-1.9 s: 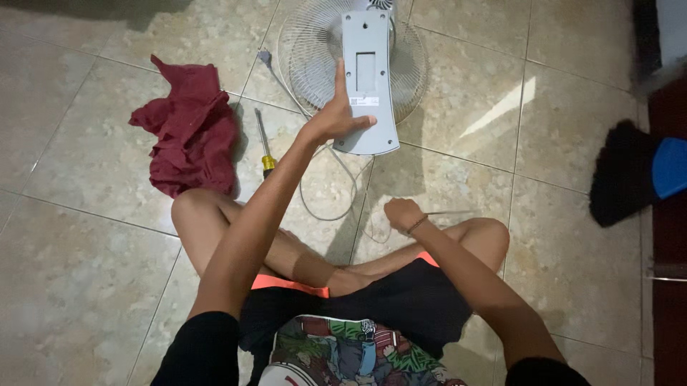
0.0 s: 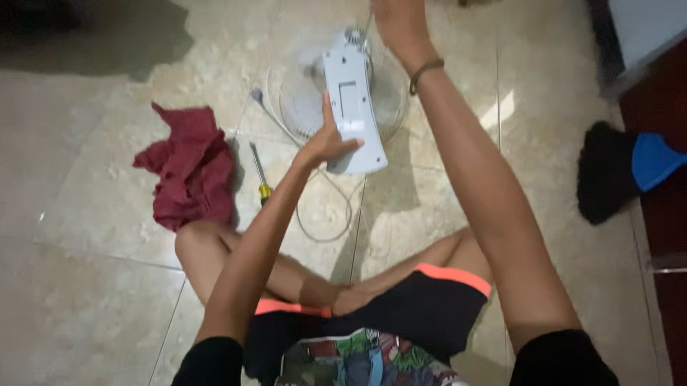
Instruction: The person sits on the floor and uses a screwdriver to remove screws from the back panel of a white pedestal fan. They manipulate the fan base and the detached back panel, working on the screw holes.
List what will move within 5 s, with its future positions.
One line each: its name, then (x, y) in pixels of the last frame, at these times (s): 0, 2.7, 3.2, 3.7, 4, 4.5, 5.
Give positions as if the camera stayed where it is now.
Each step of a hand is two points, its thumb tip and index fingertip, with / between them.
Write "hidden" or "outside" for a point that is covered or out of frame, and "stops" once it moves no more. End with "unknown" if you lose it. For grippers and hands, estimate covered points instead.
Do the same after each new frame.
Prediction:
long-shaft screwdriver: (369, 18) (374, 10) (364, 17) (367, 14) (364, 15) (371, 7) (376, 5)
left hand: (361, 143)/(320, 93) (377, 154)/(321, 103) stops

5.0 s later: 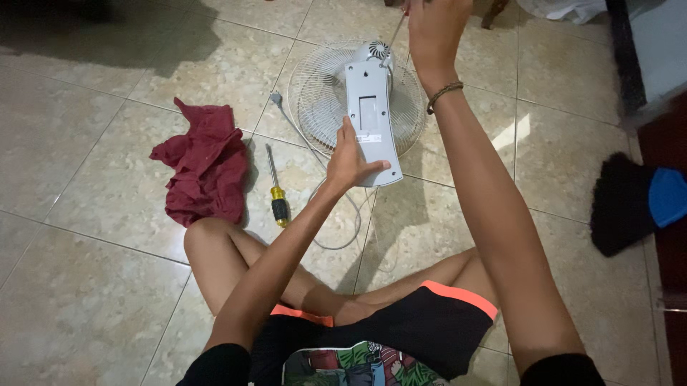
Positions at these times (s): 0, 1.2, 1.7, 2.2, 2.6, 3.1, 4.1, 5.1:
long-shaft screwdriver: (401, 21) hidden hidden (396, 29) (399, 26) (414, 53) (437, 92) (435, 113)

